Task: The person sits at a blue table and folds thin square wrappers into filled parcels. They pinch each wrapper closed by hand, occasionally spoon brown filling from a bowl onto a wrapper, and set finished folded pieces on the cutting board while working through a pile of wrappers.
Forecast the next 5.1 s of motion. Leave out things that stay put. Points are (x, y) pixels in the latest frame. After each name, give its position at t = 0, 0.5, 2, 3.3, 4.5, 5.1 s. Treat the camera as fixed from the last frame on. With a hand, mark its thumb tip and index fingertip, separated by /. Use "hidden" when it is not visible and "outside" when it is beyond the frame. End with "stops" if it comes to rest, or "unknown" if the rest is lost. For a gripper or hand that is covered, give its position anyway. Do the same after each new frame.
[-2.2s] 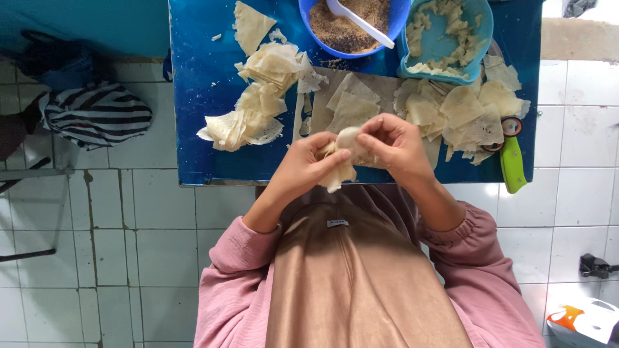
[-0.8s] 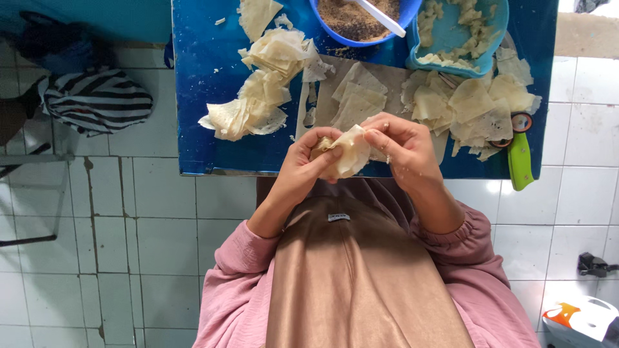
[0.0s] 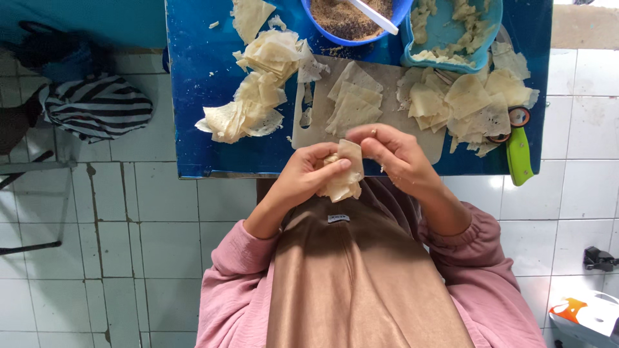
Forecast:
stack of thin wrappers: (340, 177) (317, 146) (338, 167) (321, 219) (319, 165) (329, 183)
thin pale wrapper: (350, 155) (354, 117) hidden hidden hidden hidden
thin pale wrapper: hidden hidden (358, 138) (347, 127) hidden hidden
left hand: (346, 163)/(353, 155) (304, 123)/(324, 124) (349, 150)/(345, 142) (325, 218)/(330, 209) (303, 150)/(327, 143) (322, 195)/(328, 158)
right hand: (368, 143)/(357, 135) (360, 120)/(364, 102) (367, 130)/(370, 127) (357, 110)/(366, 113) (354, 148)/(359, 145) (348, 168)/(343, 169)

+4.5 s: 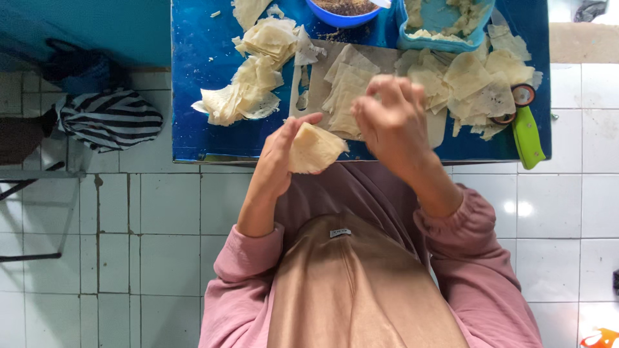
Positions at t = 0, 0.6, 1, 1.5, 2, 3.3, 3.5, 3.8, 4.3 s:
stack of thin wrappers: (314, 150) (322, 167) (327, 183) (331, 168) (251, 87) (240, 70) stops
thin speckled wrapper: hidden (328, 152) (333, 158) (353, 136) (363, 104) stops
left hand: (292, 119)/(321, 117) (313, 169)/(322, 132) (333, 163)/(346, 167) (340, 155)/(343, 148) (243, 68)/(242, 67) (347, 128)/(351, 108) (348, 128)/(352, 107) (350, 123)/(350, 107) (348, 120)/(349, 103)
right hand: (350, 117)/(355, 111) (344, 140)/(338, 143) (347, 185)/(342, 172) (368, 132)/(364, 129) (390, 56)/(398, 39) (400, 107)/(386, 94) (402, 104)/(365, 95) (400, 75)/(349, 77) (394, 40)/(351, 15)

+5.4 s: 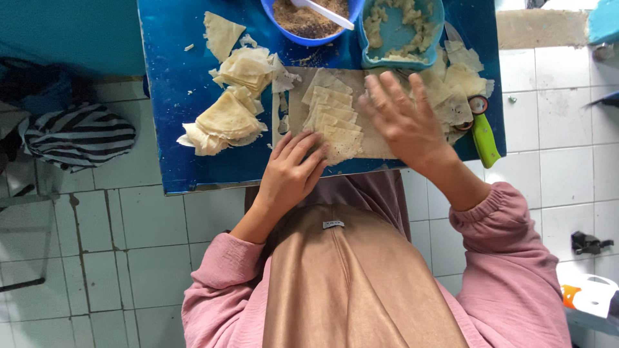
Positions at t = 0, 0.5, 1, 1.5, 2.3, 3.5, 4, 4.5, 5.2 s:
white plastic spoon: (324, 13) (324, 13) (324, 13) (324, 13) (324, 13) outside outside outside outside
thin speckled wrapper: (341, 145) (341, 145) (341, 145) (341, 145) (387, 93) (371, 104) stops
left hand: (324, 163)/(326, 148) (318, 155)/(320, 144) (315, 148)/(314, 140) (318, 149)/(316, 142) (316, 144)/(317, 136) (362, 109)/(357, 107) (357, 112)/(354, 112) (357, 116)/(356, 112) (347, 116)/(349, 107)
right hand: (384, 111)/(371, 93) (399, 102)/(394, 92) (427, 92)/(428, 77) (369, 137)/(352, 120) (399, 107)/(407, 92) outside outside outside outside

